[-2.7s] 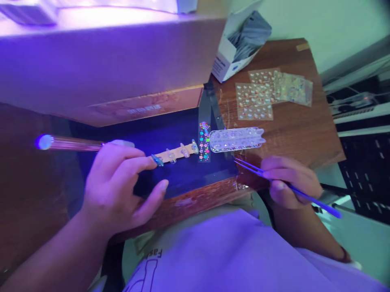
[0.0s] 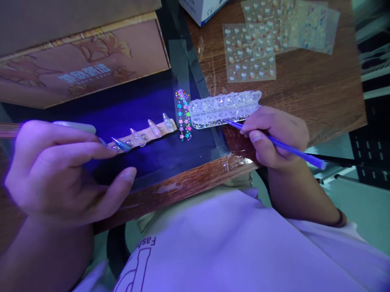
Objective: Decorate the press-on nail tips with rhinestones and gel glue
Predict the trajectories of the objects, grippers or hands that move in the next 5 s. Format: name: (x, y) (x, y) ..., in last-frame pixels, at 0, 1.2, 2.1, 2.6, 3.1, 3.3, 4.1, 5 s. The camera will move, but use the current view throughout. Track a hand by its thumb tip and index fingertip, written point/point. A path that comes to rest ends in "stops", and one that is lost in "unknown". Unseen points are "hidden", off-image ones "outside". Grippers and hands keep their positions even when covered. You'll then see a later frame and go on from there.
purple tweezers: (274, 143) (274, 143) hidden hidden (134, 175) (141, 175) (146, 169) (148, 170)
left hand: (129, 171)/(97, 156) (139, 177)/(109, 156) (117, 191)/(80, 183) (106, 182)/(86, 161) (127, 166)/(105, 150) (126, 163)/(109, 151) (120, 161)/(112, 146) (122, 162)/(113, 147)

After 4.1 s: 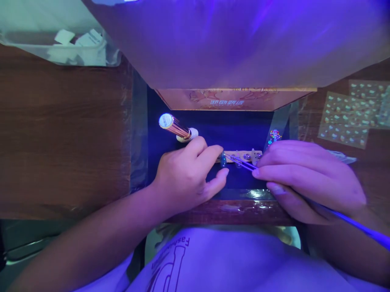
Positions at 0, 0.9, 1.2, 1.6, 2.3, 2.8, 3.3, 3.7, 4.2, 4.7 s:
purple tweezers: (308, 200) (307, 200) (306, 200) (311, 222) (325, 280) (247, 215) (248, 213) stops
left hand: (222, 167)/(218, 153) (222, 168)/(218, 153) (222, 168)/(218, 153) (220, 169)/(218, 154) (206, 172)/(199, 149) (200, 171)/(201, 155) (202, 172)/(201, 153) stops

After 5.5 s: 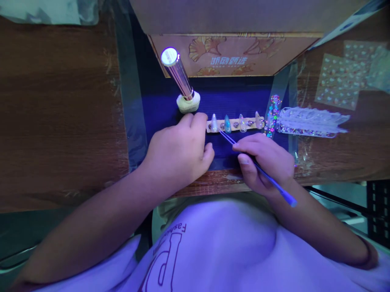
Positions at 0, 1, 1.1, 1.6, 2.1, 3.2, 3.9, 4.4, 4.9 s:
purple tweezers: (257, 166) (311, 152) (312, 154) (298, 155) (298, 156) hidden (282, 107) stops
wooden holder strip with press-on nails: (237, 124) (236, 124) (236, 124) (236, 125) (235, 125) (237, 132) (235, 142) stops
left hand: (205, 144)/(201, 126) (203, 142)/(200, 124) (204, 140)/(202, 125) (205, 139)/(202, 128) (206, 140)/(202, 127) (203, 142)/(203, 140) (199, 147)/(202, 149) stops
right hand: (236, 158)/(231, 152) (273, 147)/(265, 144) (271, 147)/(264, 144) (263, 147)/(257, 147) (265, 151)/(256, 146) unknown

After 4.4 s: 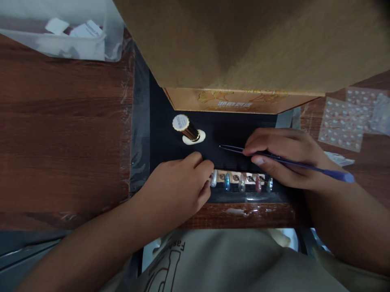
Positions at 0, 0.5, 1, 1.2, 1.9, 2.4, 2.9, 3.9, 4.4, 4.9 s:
purple tweezers: (286, 162) (287, 164) (293, 165) (292, 165) (293, 168) (293, 169) (297, 169) (309, 173) (319, 203) (317, 206)
tiny rhinestone: (220, 146) (220, 146) (223, 146) (224, 149) (224, 149) (224, 149) (226, 150) (229, 150) hidden hidden
right hand: (251, 162)/(247, 161) (253, 162)/(247, 162) (256, 162)/(249, 161) (255, 163)/(249, 162) (258, 167)/(251, 166) (257, 166)/(249, 166) (259, 168)/(251, 165) (268, 169)/(259, 169) (294, 206)/(275, 200) (288, 210)/(273, 202)

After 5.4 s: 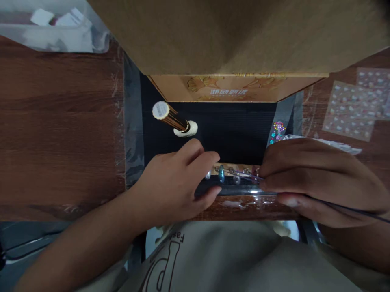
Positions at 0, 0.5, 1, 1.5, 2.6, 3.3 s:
purple tweezers: (314, 199) (314, 196) (287, 207) (285, 206) (315, 194) (332, 193)
left hand: (211, 182)/(212, 161) (202, 179)/(207, 156) (201, 180)/(204, 161) (203, 177)/(206, 165) (198, 183)/(202, 183) (200, 179)/(201, 180)
right hand: (284, 199)/(266, 194) (289, 201)/(268, 194) (254, 205)/(247, 202) (251, 205)/(246, 201) (306, 202)/(282, 198) (308, 194)/(285, 194)

